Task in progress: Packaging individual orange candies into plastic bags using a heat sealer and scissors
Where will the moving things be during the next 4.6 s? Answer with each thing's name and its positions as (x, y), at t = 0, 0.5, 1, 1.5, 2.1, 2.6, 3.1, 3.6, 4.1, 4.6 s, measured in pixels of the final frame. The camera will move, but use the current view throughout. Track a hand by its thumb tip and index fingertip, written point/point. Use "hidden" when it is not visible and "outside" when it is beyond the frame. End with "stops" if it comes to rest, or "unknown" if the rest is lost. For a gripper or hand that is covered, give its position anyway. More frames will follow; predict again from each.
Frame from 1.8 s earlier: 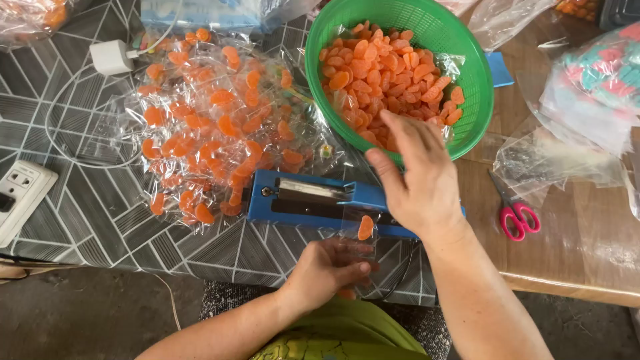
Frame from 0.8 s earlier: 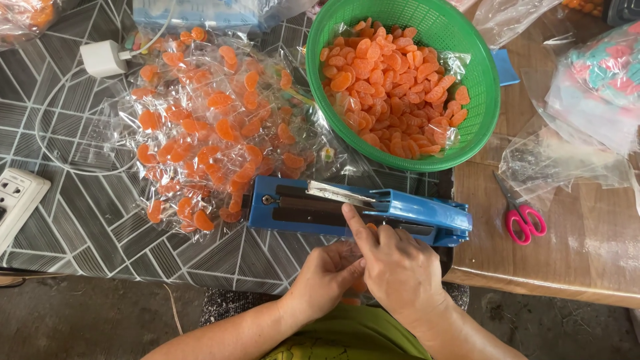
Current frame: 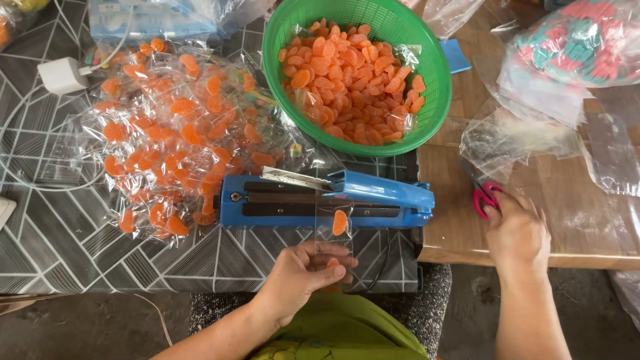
pink-handled scissors: (482, 190) (471, 264) (387, 266) (378, 259) (367, 253) (360, 252) (358, 253) (358, 252) (380, 263) (373, 262)
wrapped orange candy: (333, 265) (331, 264) (331, 275) (331, 275) (331, 275) (331, 275) (331, 275) (330, 276) (327, 280) (333, 261)
left hand: (342, 270)/(346, 253) (340, 261)/(345, 253) (342, 254)/(346, 256) (343, 254)/(347, 257) (342, 255)/(346, 258) (342, 255)/(344, 261) (343, 256)/(347, 261) (343, 256)/(347, 261) (342, 262)/(346, 261) (329, 294)/(324, 243)
right hand: (491, 211)/(494, 193) (475, 278)/(465, 250) (389, 288)/(381, 264) (380, 286)/(369, 260) (365, 283)/(363, 257) (361, 282)/(360, 261) (361, 286)/(361, 262) (355, 283)/(355, 264) (366, 302)/(353, 250) (350, 271)/(361, 241)

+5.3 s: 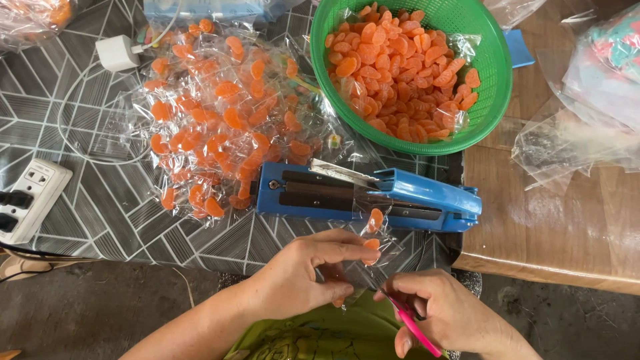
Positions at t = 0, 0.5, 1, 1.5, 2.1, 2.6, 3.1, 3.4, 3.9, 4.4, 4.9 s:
pink-handled scissors: (402, 313) (402, 312) (396, 306) (527, 285) (535, 218) (531, 207) stops
wrapped orange candy: (375, 220) (375, 220) (375, 220) (375, 220) (374, 218) (300, 187) hidden hidden hidden hidden hidden
wrapped orange candy: (371, 248) (376, 255) (382, 260) hidden hidden hidden hidden hidden hidden hidden hidden
bunch of clear plastic wrappers: (562, 146) (562, 146) (562, 146) (562, 146) (562, 146) (562, 146) (562, 146) (575, 138) (571, 143) (609, 130) (547, 146)
left hand: (351, 289)/(379, 258) (354, 293)/(383, 265) (359, 302)/(390, 267) (242, 139)/(249, 122) (369, 196)/(362, 198) (280, 161)/(285, 148) (238, 190)/(236, 181) (211, 188)/(192, 169) (261, 209)/(246, 189) (283, 228)/(275, 206) (293, 231)/(289, 208)
right hand: (381, 353)/(380, 312) (382, 340)/(388, 319) (383, 326)/(407, 317) (518, 328)/(505, 265) (508, 228)/(541, 201) (575, 217)/(580, 208) (576, 174)/(570, 166) (542, 157)/(541, 150) (534, 181)/(546, 170) outside (568, 138)/(570, 131)

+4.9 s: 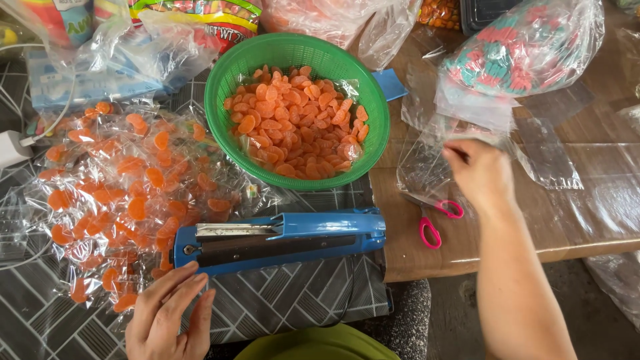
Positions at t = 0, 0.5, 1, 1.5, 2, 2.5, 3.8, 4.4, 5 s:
bunch of clear plastic wrappers: (435, 160) (433, 160) (430, 170) (481, 135) (548, 114) (514, 124) (480, 149) (462, 156) (489, 185)
left hand: (215, 295)/(204, 274) (216, 307)/(208, 283) (230, 308)/(226, 293) (240, 316)/(238, 302) (258, 318)/(260, 299) (258, 315)/(261, 294) (267, 321)/(272, 302) (323, 331)/(334, 307) (449, 262)/(420, 211)
right hand: (446, 152)/(447, 145) (440, 128)/(446, 122) (423, 175)/(409, 153) (477, 124)/(475, 115) (606, 81)/(607, 83) (590, 91)/(591, 101) (521, 133)/(534, 136) (487, 142)/(484, 140) (441, 250)/(429, 247)

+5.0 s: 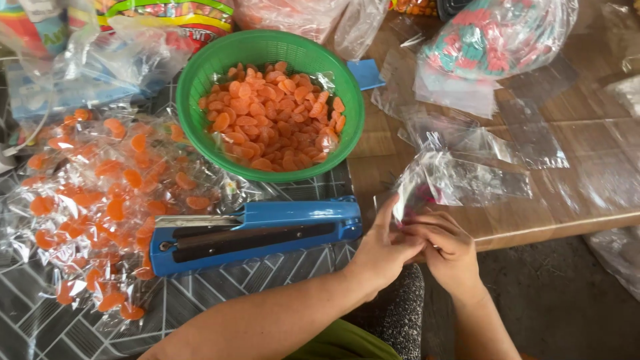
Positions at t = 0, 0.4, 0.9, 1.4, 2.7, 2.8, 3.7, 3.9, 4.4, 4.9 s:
bunch of clear plastic wrappers: (460, 165) (461, 155) (494, 140) (460, 147) (454, 140) stops
narrow clear plastic bag: (412, 190) (402, 198) (400, 175) (402, 179) (398, 181) (402, 178) (299, 261) (255, 291) (222, 297) (278, 295)
left hand: (421, 243)/(396, 196) (413, 244)/(401, 223) (423, 233)/(400, 202) (433, 234)/(405, 196) (424, 286)/(420, 225) (415, 277)/(413, 219) (298, 284)/(319, 273) (258, 301)/(270, 280) (185, 274)/(183, 261) (17, 268)/outside
right hand: (418, 233)/(405, 231) (442, 207)/(491, 161) (537, 154)/(536, 147) (429, 179)/(407, 164) (417, 196)/(410, 191) (428, 182)/(421, 182) (315, 341)/(308, 319) outside/(280, 327) (271, 319)/(275, 327) (298, 310)/(301, 325)

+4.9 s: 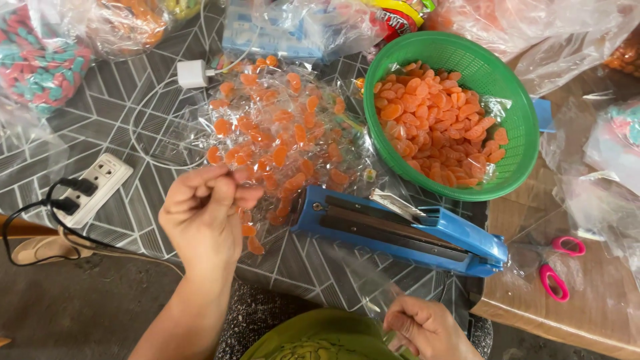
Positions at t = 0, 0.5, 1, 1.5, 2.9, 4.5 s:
narrow clear plastic bag: (372, 290) (404, 268) (429, 279) (385, 338) (455, 297) (422, 335)
left hand: (229, 178)/(224, 168) (365, 306)/(363, 304) (357, 315)/(363, 314) (330, 302)/(330, 313) (380, 317)/(362, 316) (408, 345)/(412, 303)
right hand: (388, 314)/(386, 329) (380, 305)/(376, 287) (386, 299)/(373, 285) outside/(630, 303) (422, 299)/(420, 289) (445, 349)/(448, 336)

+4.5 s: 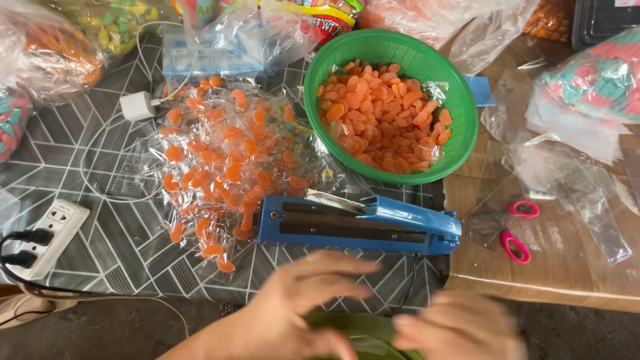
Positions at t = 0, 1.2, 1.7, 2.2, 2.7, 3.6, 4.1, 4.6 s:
narrow clear plastic bag: (385, 325) (383, 294) (378, 283) (375, 294) (360, 298) (348, 288) (353, 278) (368, 283)
orange candy slice: hidden hidden hidden hidden hidden (378, 117) (394, 247) hidden
left hand: (362, 338)/(361, 297) (379, 287)/(378, 294) (373, 279)/(368, 275) (373, 314)/(386, 273) (374, 307)/(370, 304) (368, 299)/(360, 297) (373, 292)/(362, 289) (380, 298)/(371, 295)
right hand: (409, 335)/(408, 322) (391, 281)/(398, 283) (381, 286)/(392, 280) (384, 303)/(389, 298) (374, 302)/(383, 296) (383, 123)/(380, 112) (407, 251)/(399, 240) (399, 285)/(384, 269)

